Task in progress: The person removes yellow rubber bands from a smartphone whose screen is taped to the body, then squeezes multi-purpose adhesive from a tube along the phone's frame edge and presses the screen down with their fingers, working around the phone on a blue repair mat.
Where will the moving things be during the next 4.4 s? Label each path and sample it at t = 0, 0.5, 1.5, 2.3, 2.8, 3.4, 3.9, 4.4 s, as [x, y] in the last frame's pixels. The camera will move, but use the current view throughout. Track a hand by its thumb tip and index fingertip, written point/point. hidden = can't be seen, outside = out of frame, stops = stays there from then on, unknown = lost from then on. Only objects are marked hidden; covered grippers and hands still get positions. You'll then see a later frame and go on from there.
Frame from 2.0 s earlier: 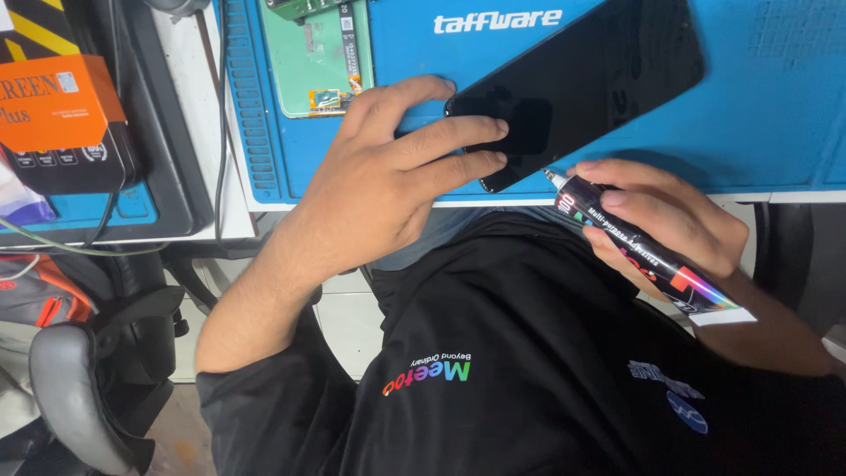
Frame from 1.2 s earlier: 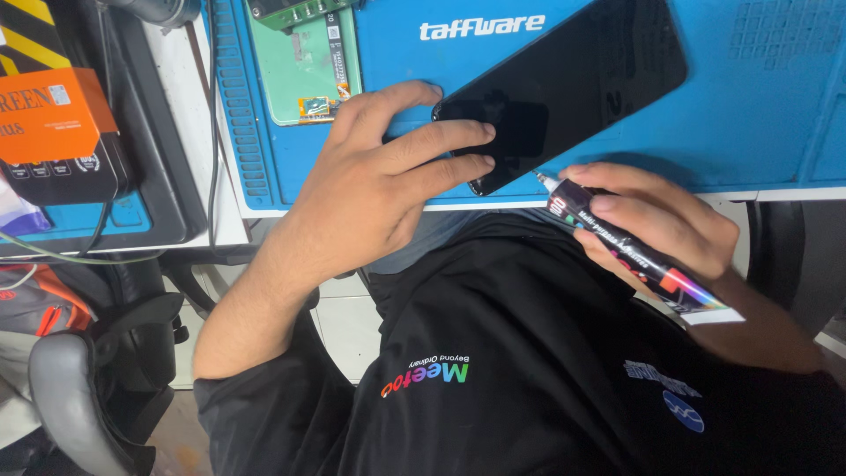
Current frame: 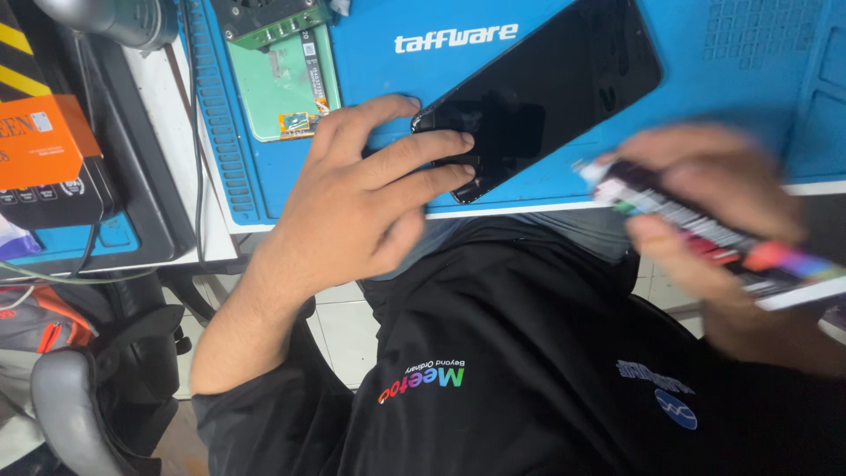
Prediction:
black smartphone: [538, 99] [541, 134] stops
black adhesive tube: [707, 231] [790, 106] [711, 235] [716, 230] [756, 215] [801, 198] [837, 171] [778, 129]
left hand: [413, 200]/[460, 172] [467, 223]/[478, 170] [470, 227]/[462, 168] [466, 223]/[464, 168] [467, 221]/[461, 167] [463, 222]/[458, 167] [463, 223]/[457, 168] [457, 207]/[466, 153]
right hand: [643, 207]/[679, 163] [770, 75]/[751, 65] [639, 232]/[671, 161] [639, 231]/[652, 146] [665, 212]/[698, 133] [703, 195]/[750, 109] [741, 193]/[790, 93] unknown

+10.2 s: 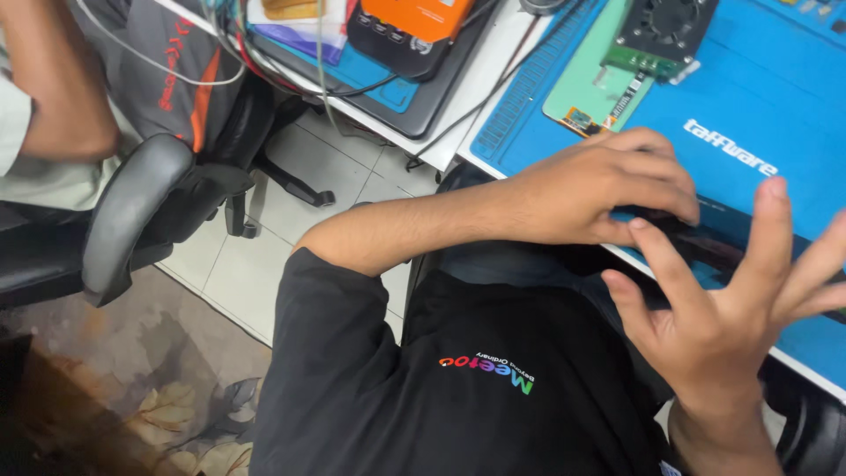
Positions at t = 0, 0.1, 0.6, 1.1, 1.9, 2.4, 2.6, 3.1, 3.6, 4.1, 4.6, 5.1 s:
black smartphone: [709, 242] [708, 237] [728, 257] [718, 255] [717, 252] [717, 247] [714, 248] [724, 251] [713, 271] [713, 266] stops
left hand: [642, 244]/[685, 216] [645, 244]/[688, 217] [613, 252]/[653, 219] [607, 249]/[647, 219] [612, 238]/[648, 213] [619, 237]/[653, 212] [615, 235]/[648, 213] [620, 235]/[653, 212] [650, 271]/[684, 233] [658, 270]/[694, 224] stops
right hand: [613, 275]/[640, 226] [614, 271]/[643, 221] [658, 333]/[713, 299] [569, 315]/[618, 260] [695, 296]/[731, 292] [665, 304]/[662, 273] [734, 328]/[763, 311] [733, 292]/[838, 288] [682, 303]/[828, 310] [689, 307]/[824, 299] [684, 303]/[799, 294] [694, 292]/[807, 284]

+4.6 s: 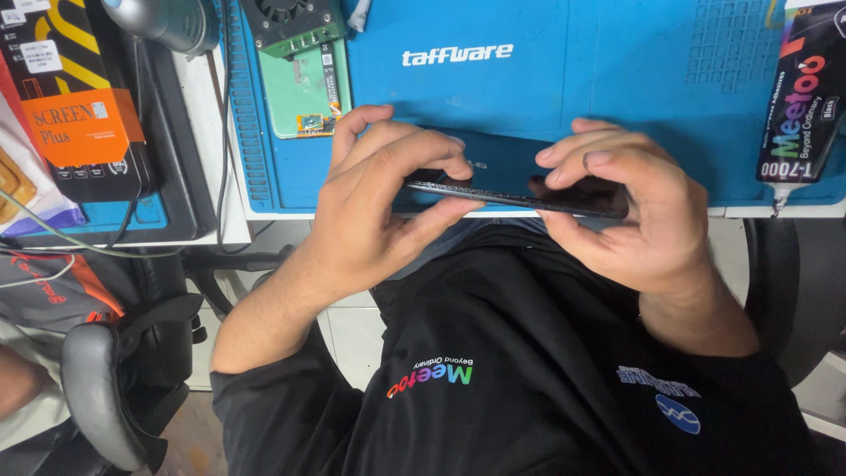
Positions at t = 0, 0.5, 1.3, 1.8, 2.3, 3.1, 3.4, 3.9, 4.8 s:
black smartphone: [508, 172] [507, 171] [506, 173] [497, 172] [502, 160] [499, 124] stops
black adhesive tube: [805, 97] [805, 97] [805, 97] [803, 100] [783, 228] [667, 283] [638, 278] [628, 275] [644, 278]
left hand: [474, 206]/[451, 149] [477, 207]/[451, 150] [463, 211]/[489, 193] [460, 201]/[490, 197] [483, 189]/[516, 178] [463, 194]/[495, 167] [462, 190]/[497, 167] stops
right hand: [534, 207]/[588, 157] [532, 194]/[583, 147] [530, 198]/[575, 162] [763, 170]/[830, 132] [692, 219]/[775, 134] [604, 281]/[657, 230] [580, 273]/[625, 240] [572, 266]/[608, 239] [587, 264]/[620, 244]

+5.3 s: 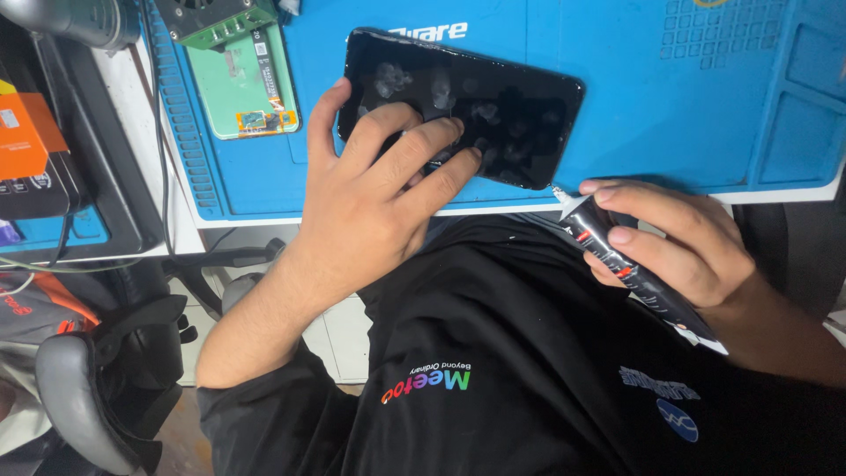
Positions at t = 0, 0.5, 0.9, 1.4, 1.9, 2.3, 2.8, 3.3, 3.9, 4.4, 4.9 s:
black adhesive tube: [634, 271] [608, 273] [628, 274] [664, 261] [673, 243] [675, 229] [687, 216] [683, 212] [735, 234] [813, 84] [813, 84]
left hand: [427, 179]/[466, 159] [425, 177]/[462, 161] [425, 175]/[463, 160] [425, 178]/[460, 161] [423, 181]/[468, 155] [422, 181]/[464, 157] [430, 179]/[462, 163] [434, 175]/[464, 161] [424, 179]/[466, 154] [399, 194]/[449, 161] [405, 185]/[450, 158]
right hand: [576, 240]/[616, 224] [554, 256]/[589, 231] [570, 252]/[606, 230] [587, 245]/[620, 207] [592, 237]/[623, 193] [589, 247]/[626, 192] [587, 245]/[630, 191] [591, 235]/[631, 182] [630, 222]/[653, 169] [641, 229]/[660, 138] [571, 278]/[558, 203]

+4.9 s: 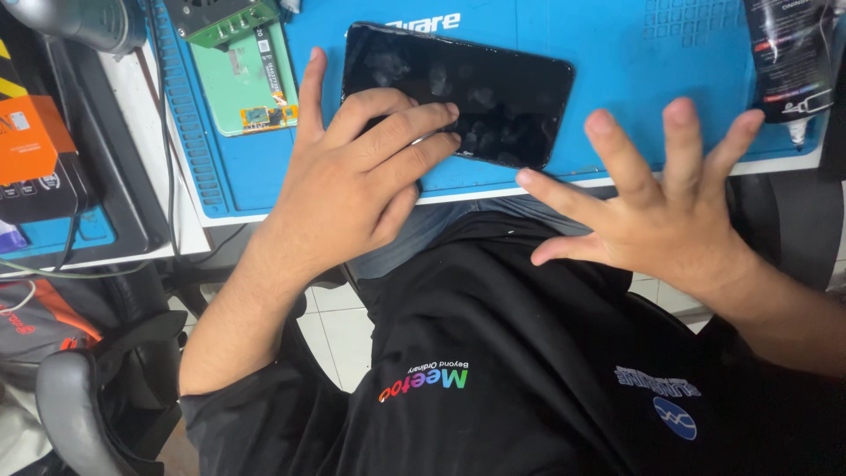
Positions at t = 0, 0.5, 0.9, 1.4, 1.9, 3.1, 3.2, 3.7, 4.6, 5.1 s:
black smartphone: [455, 97] [453, 96] [452, 98] [451, 100] [450, 100] [450, 98] [451, 98] [456, 105] [462, 117] [469, 113]
left hand: [408, 173]/[451, 142] [409, 175]/[450, 143] [408, 174]/[449, 144] [407, 176]/[445, 145] [408, 175]/[443, 150] [413, 172]/[449, 146] [412, 173]/[449, 145] [405, 168]/[385, 71] [450, 199]/[437, 181] [457, 203]/[450, 177]
right hand: [573, 265]/[557, 189] [580, 267]/[569, 186] [556, 266]/[541, 185] [570, 260]/[566, 172] [528, 253]/[547, 152] [538, 260]/[551, 181] [530, 257]/[542, 182] [533, 202]/[567, 83] [515, 194]/[525, 197] [512, 206]/[510, 223]

